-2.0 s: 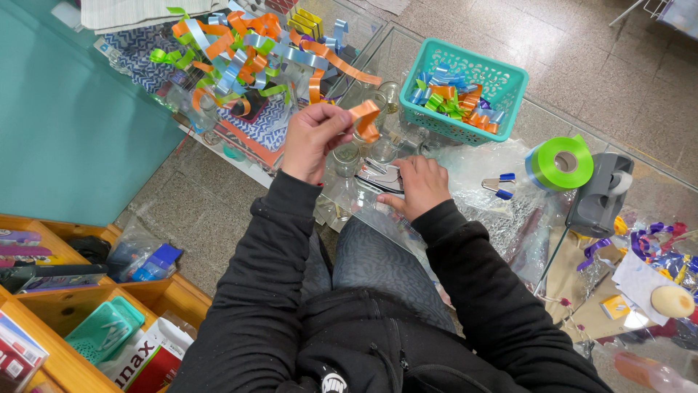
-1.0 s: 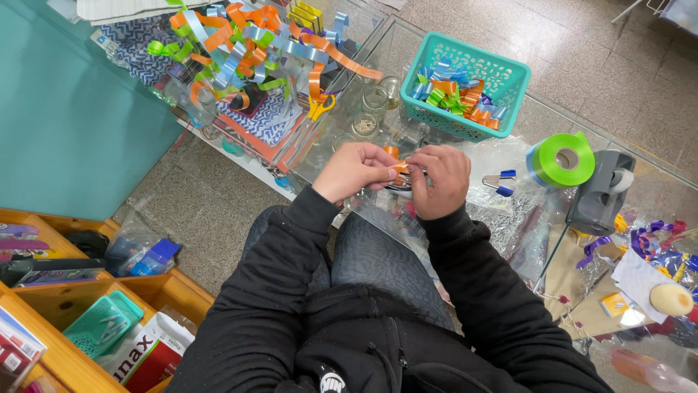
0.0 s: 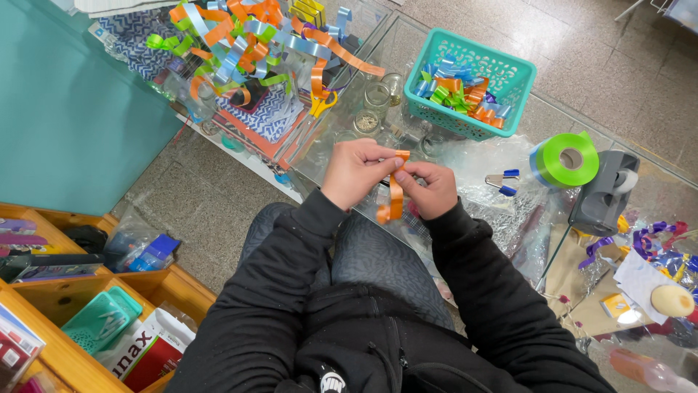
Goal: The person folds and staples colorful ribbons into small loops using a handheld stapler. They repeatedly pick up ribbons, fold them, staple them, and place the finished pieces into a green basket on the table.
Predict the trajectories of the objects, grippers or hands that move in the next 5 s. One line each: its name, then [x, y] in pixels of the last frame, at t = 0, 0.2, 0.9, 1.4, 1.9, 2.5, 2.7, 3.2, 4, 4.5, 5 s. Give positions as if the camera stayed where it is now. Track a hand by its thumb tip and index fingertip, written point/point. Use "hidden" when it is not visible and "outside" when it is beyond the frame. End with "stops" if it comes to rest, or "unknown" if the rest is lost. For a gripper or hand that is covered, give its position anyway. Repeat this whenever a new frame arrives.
orange ribbon strip: [396, 188] [410, 185] [424, 194] [420, 195] [408, 187] [398, 176] [391, 158] [410, 145] [405, 163] [399, 162] [403, 170]
left hand: [401, 161]/[401, 150] [399, 161]/[405, 151] [402, 179]/[407, 174] [402, 176]/[410, 171] [398, 165]/[402, 160] [391, 152]/[395, 150] [378, 138]/[383, 136] [398, 162]/[401, 160] [393, 165]/[396, 165] stops
right hand: [395, 172]/[395, 175] [404, 162]/[399, 165] [419, 165]/[410, 175] [415, 170]/[409, 172] [411, 162]/[407, 156] [420, 159]/[413, 146] [411, 170]/[403, 174] [412, 161]/[400, 174] [409, 166]/[404, 174] [407, 168]/[402, 190] [402, 172]/[404, 193]

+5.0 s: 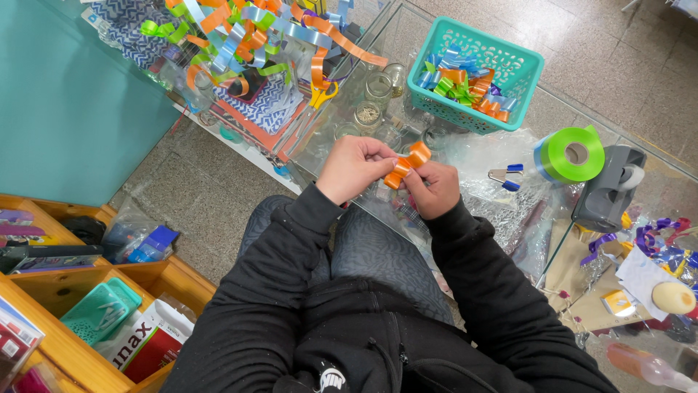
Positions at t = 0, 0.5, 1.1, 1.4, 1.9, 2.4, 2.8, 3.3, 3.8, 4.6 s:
orange ribbon strip: [406, 165] [406, 171] [396, 164] [404, 164] [400, 163] [348, 139] [346, 148] [354, 166] [358, 164] [335, 115]
left hand: [395, 162]/[397, 160] [400, 169]/[406, 164] [393, 157]/[395, 150] [399, 159]/[398, 153] [397, 158]/[397, 153] [351, 139]/[355, 135] [346, 144]/[349, 137] [350, 160]/[358, 152] [353, 158]/[359, 152] [334, 117]/[337, 117]
right hand: [404, 167]/[406, 188] [420, 156]/[419, 153] [405, 162]/[406, 152] [406, 160]/[410, 148] [408, 162]/[418, 130] [390, 187]/[402, 156] [384, 187]/[393, 160] [381, 195]/[385, 173] [380, 192]/[388, 178] [382, 186]/[395, 155]

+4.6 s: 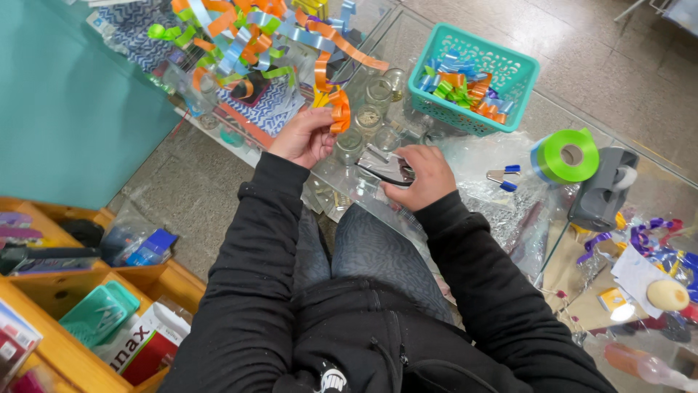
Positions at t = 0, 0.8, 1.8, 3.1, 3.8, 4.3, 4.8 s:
orange ribbon strip: [339, 111] [455, 71] stops
orange ribbon strip: [322, 63] [322, 63] [346, 119] [385, 153] [394, 175] [401, 184] [419, 113]
black and silver stapler: [386, 167] [370, 161] [362, 144] stops
left hand: [337, 116]/[340, 115] [361, 87]/[369, 73] [347, 135]/[351, 134] [386, 149]/[385, 136] [380, 156]/[394, 144] [376, 151]/[386, 146] [376, 147]/[382, 140]
right hand: [383, 183]/[396, 153] [378, 181]/[388, 149] [356, 172]/[368, 135] [380, 159]/[382, 160] [399, 148]/[390, 156] [399, 152]/[387, 161] [388, 153]/[389, 144]

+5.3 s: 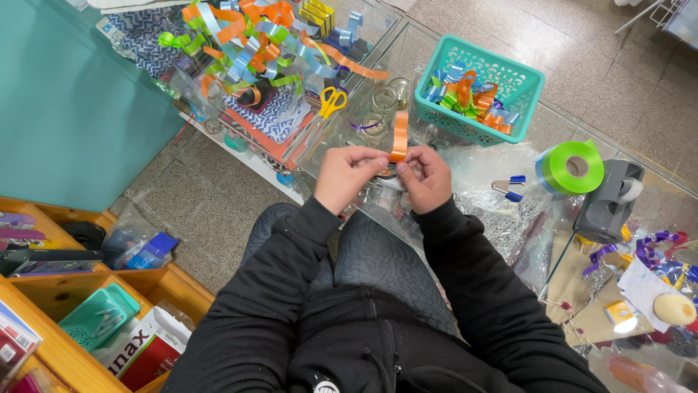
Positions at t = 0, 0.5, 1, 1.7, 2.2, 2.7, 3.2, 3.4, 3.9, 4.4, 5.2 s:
orange ribbon strip: [399, 138] [356, 142] [374, 194] [385, 158] [388, 158] [383, 161] [385, 166] [390, 176] [379, 169] [378, 171] [387, 174]
left hand: [386, 163]/[385, 156] [374, 171]/[367, 176] [368, 155]/[370, 151] [377, 167]/[380, 164] [377, 172]/[378, 167] [375, 172]/[376, 169] [377, 174]/[376, 173] [383, 186]/[384, 185] [378, 165]/[376, 163] [377, 166]/[376, 164] [381, 171]/[380, 165]
right hand: [400, 162]/[403, 160] [389, 168]/[392, 168] [391, 168]/[387, 164] [399, 164]/[384, 161] [391, 171]/[384, 175] [389, 173]/[381, 184] [396, 166]/[395, 166] [406, 160]/[414, 142] [387, 168]/[385, 161] [387, 170]/[384, 170] [388, 173]/[390, 172]

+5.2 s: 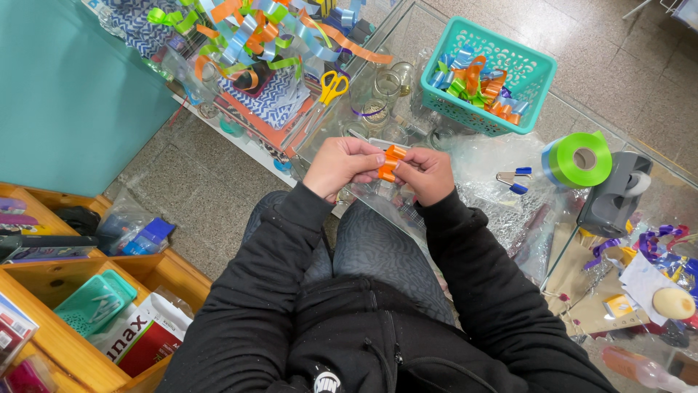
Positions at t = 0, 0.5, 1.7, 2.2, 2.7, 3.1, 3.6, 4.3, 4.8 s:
orange ribbon strip: [390, 163] [363, 143] [339, 147] [357, 157] [362, 153] [332, 124] [382, 83] [450, 59] [465, 76]
black and silver stapler: [377, 148] [383, 158] [373, 167] [383, 171] [387, 167] [380, 153] [387, 149] stops
left hand: [385, 160]/[383, 154] [362, 143]/[361, 138] [335, 144]/[338, 134] [348, 152]/[354, 144] [354, 148]/[358, 140] [328, 123]/[328, 115] [378, 84]/[378, 76] [441, 51]/[443, 49] [461, 80]/[480, 54]
right hand: [392, 162]/[394, 161] [375, 184]/[390, 141] [378, 185]/[378, 157] [380, 181]/[394, 174] [381, 179]/[395, 171] [375, 175]/[400, 143] [385, 171]/[415, 140] [387, 164]/[417, 140] [405, 175]/[422, 146]

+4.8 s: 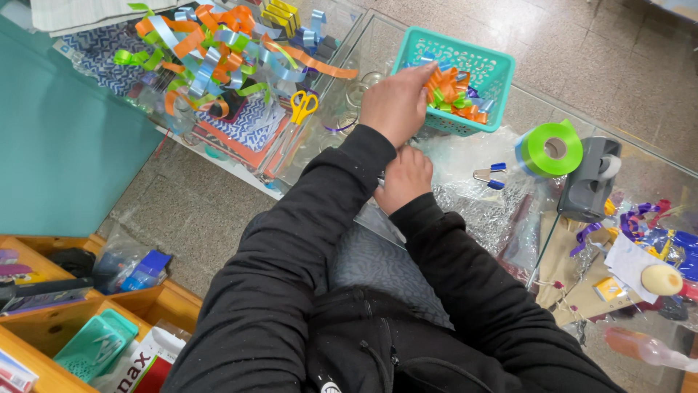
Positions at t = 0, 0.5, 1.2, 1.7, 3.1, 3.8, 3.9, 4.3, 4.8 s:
light blue ribbon strip: hidden [306, 36] [307, 48] [307, 74] [348, 213] [370, 197] [359, 196] [369, 176] [352, 171]
left hand: [420, 90]/[435, 63] [309, 87]/[309, 69] [305, 69]/[303, 74] [298, 105]/[293, 124] [358, 163]/[364, 161] [365, 165]/[367, 163] [364, 165]/[368, 162] [355, 163]/[364, 170] [352, 177]/[352, 174]
right hand: [382, 186]/[394, 155] [360, 180]/[384, 153] [358, 184]/[377, 152] [359, 182]/[376, 149] [363, 172]/[358, 173] [370, 164]/[373, 163] [370, 165]/[375, 164] [367, 170]/[374, 170] [358, 178]/[361, 178]

